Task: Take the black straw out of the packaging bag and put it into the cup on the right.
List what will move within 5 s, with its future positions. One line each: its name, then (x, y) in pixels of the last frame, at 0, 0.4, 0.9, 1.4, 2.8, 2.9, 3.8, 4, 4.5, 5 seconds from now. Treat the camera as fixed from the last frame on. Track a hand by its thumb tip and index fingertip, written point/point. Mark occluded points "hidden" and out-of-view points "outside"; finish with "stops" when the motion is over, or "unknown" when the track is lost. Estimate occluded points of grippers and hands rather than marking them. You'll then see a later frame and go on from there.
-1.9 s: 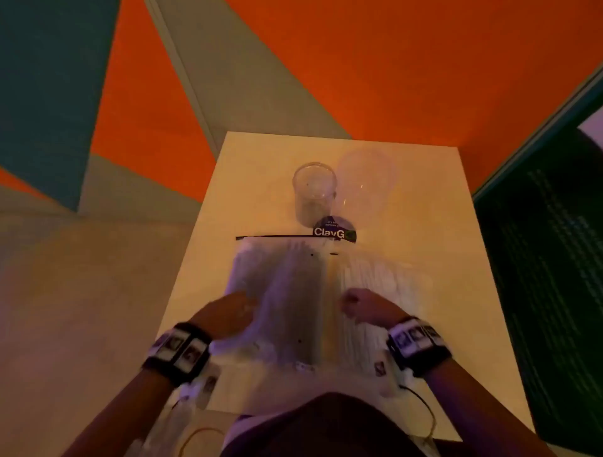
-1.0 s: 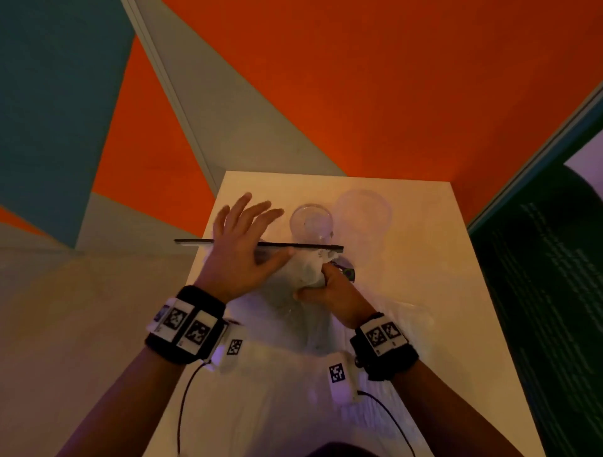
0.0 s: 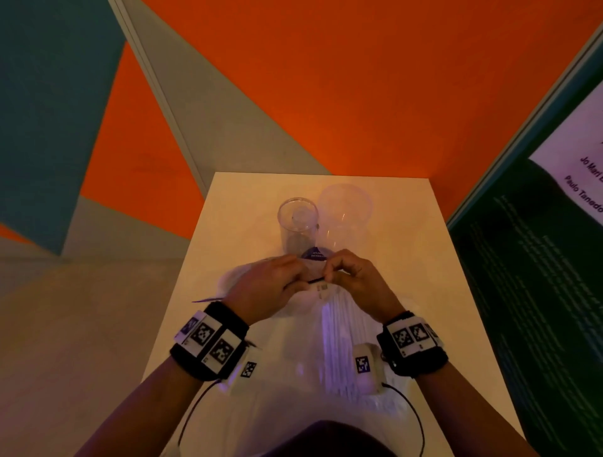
zip bag of black straws: (275, 290) (311, 296) (321, 305) (263, 295) (300, 304) (301, 304) (294, 308) (294, 307) (298, 306) (299, 300)
pack of white straws: (356, 344) (356, 344) (356, 344) (360, 341) (307, 376) stops
left hand: (308, 284)/(305, 280) (245, 308)/(242, 296) (296, 277)/(309, 270) (226, 257)/(248, 256) (314, 286)/(324, 287) (310, 288)/(322, 291) (311, 300)/(318, 282) (312, 303)/(319, 285) (324, 305)/(329, 286) (369, 290)/(363, 286)
right hand: (327, 277)/(327, 277) (377, 264)/(379, 263) (350, 295)/(353, 267) (356, 314)/(374, 294) (314, 316)/(328, 308) (334, 317)/(338, 311) (314, 313)/(321, 293) (320, 312)/(327, 292) (338, 312)/(338, 299) (373, 281)/(371, 252)

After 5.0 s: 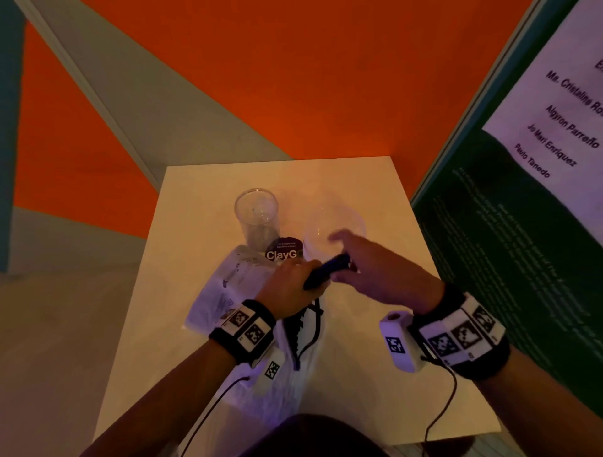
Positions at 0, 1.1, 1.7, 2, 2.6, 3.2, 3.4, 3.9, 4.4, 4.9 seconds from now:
bunch of black straws: (327, 270) (351, 229) (335, 229) (335, 229) (335, 229) (335, 229) (335, 229) (335, 229) (335, 229) hidden
bunch of black straws: hidden hidden hidden hidden hidden (318, 284) (328, 273) (319, 256) (365, 177) (339, 220)
left hand: (329, 281)/(323, 277) (316, 276)/(317, 246) (273, 289)/(298, 272) (275, 292)/(290, 293) (278, 291)/(288, 295) (322, 310)/(322, 264) (330, 288)/(332, 263) (330, 266)/(334, 262) (320, 269)/(309, 230) (280, 289)/(298, 289)
right hand: (328, 273)/(326, 242) (358, 198)/(363, 180) (294, 299)/(289, 299) (277, 303)/(283, 281) (285, 303)/(290, 283) (335, 283)/(342, 293) (333, 276)/(338, 266) (322, 212)/(308, 215) (380, 145)/(417, 110) (354, 188)/(356, 171)

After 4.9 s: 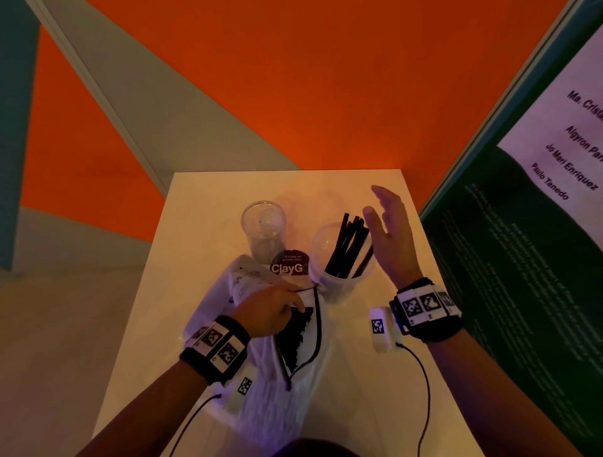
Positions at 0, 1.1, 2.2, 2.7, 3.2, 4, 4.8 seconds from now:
bunch of black straws: hidden hidden (334, 307) (321, 286) (383, 214) (325, 242) (344, 250)
left hand: (286, 309)/(305, 309) (283, 305)/(297, 291) (339, 315)/(339, 304) (331, 296)/(330, 295) (328, 278)/(325, 242) (322, 285)/(329, 267) (327, 308)/(323, 258)
right hand: (367, 209)/(370, 191) (280, 323)/(285, 304) (343, 308)/(357, 296) (320, 257)/(311, 252) (397, 185)/(414, 165) (305, 236)/(312, 210) (341, 222)/(347, 211)

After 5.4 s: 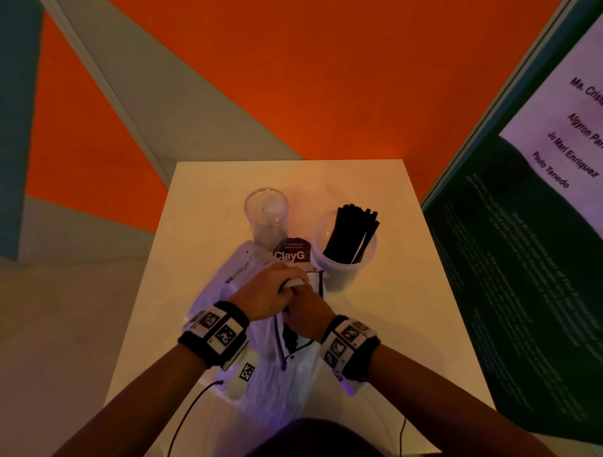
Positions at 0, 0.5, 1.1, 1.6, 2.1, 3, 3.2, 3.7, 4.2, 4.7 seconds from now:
bunch of black straws: hidden hidden (316, 296) (345, 270) (322, 256) hidden hidden hidden hidden hidden
left hand: (287, 290)/(308, 282) (292, 289)/(303, 292) (313, 299)/(319, 278) (340, 283)/(341, 284) (336, 266)/(341, 262) (300, 297)/(313, 294) (293, 289)/(304, 282) (291, 285)/(305, 276) (293, 286)/(306, 275) (297, 291)/(311, 281)
right hand: (282, 308)/(280, 295) (285, 306)/(288, 287) (337, 302)/(345, 314) (345, 211)/(345, 225) (325, 223)/(324, 212) (359, 204)/(360, 190) (356, 212)/(348, 199) (282, 307)/(282, 286) (286, 305)/(292, 287) (302, 304)/(301, 305)

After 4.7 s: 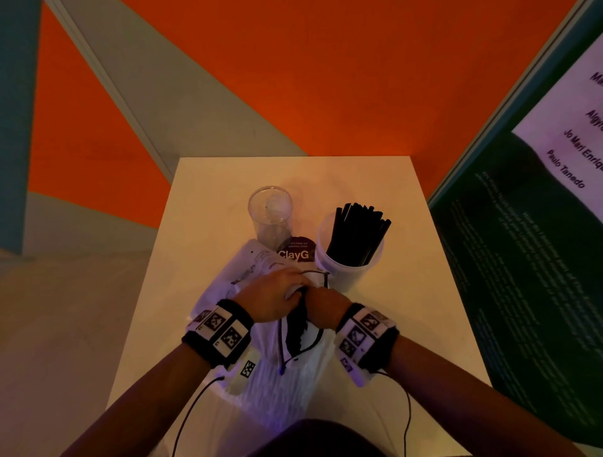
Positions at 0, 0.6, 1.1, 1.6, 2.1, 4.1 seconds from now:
bunch of black straws: (301, 303) (350, 280) (339, 251) (393, 210) hidden hidden
left hand: (302, 294)/(316, 284) (351, 292)/(352, 295) (345, 271)/(353, 268) (328, 293)/(334, 260) (287, 304)/(308, 297) (302, 301)/(320, 285)
right hand: (307, 306)/(305, 307) (343, 256)/(351, 248) (323, 245)/(325, 229) (397, 175)/(400, 160) (343, 260)/(331, 265) (307, 314)/(302, 314)

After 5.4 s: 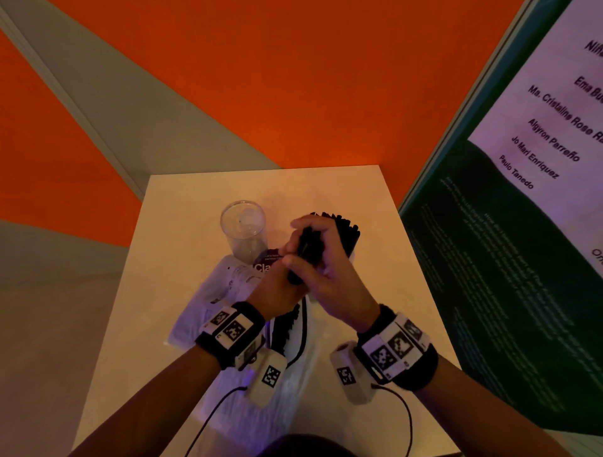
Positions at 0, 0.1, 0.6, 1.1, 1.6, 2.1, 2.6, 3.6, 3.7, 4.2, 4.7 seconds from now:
bunch of black straws: (306, 254) (316, 239) (355, 219) hidden hidden hidden hidden hidden hidden hidden hidden
bunch of black straws: hidden hidden hidden hidden hidden (288, 308) (284, 317) (299, 249) (302, 242) (352, 220) (329, 238)
left hand: (315, 278)/(316, 261) (331, 274)/(325, 243) (300, 307)/(309, 271) (270, 298)/(281, 303) (273, 299)/(283, 298) (274, 299)/(285, 295) (283, 308)/(292, 295) (315, 267)/(317, 271) (321, 264)/(322, 255) (316, 273)/(291, 223) (322, 266)/(314, 209)
right hand: (289, 253)/(294, 221) (302, 230)/(309, 197) (345, 209)/(346, 194) (296, 302)/(287, 310) (265, 318)/(271, 300) (270, 326)/(278, 309) (294, 319)/(299, 329) (285, 250)/(293, 214) (289, 241)/(289, 210) (350, 205)/(348, 188) (318, 253)/(337, 211)

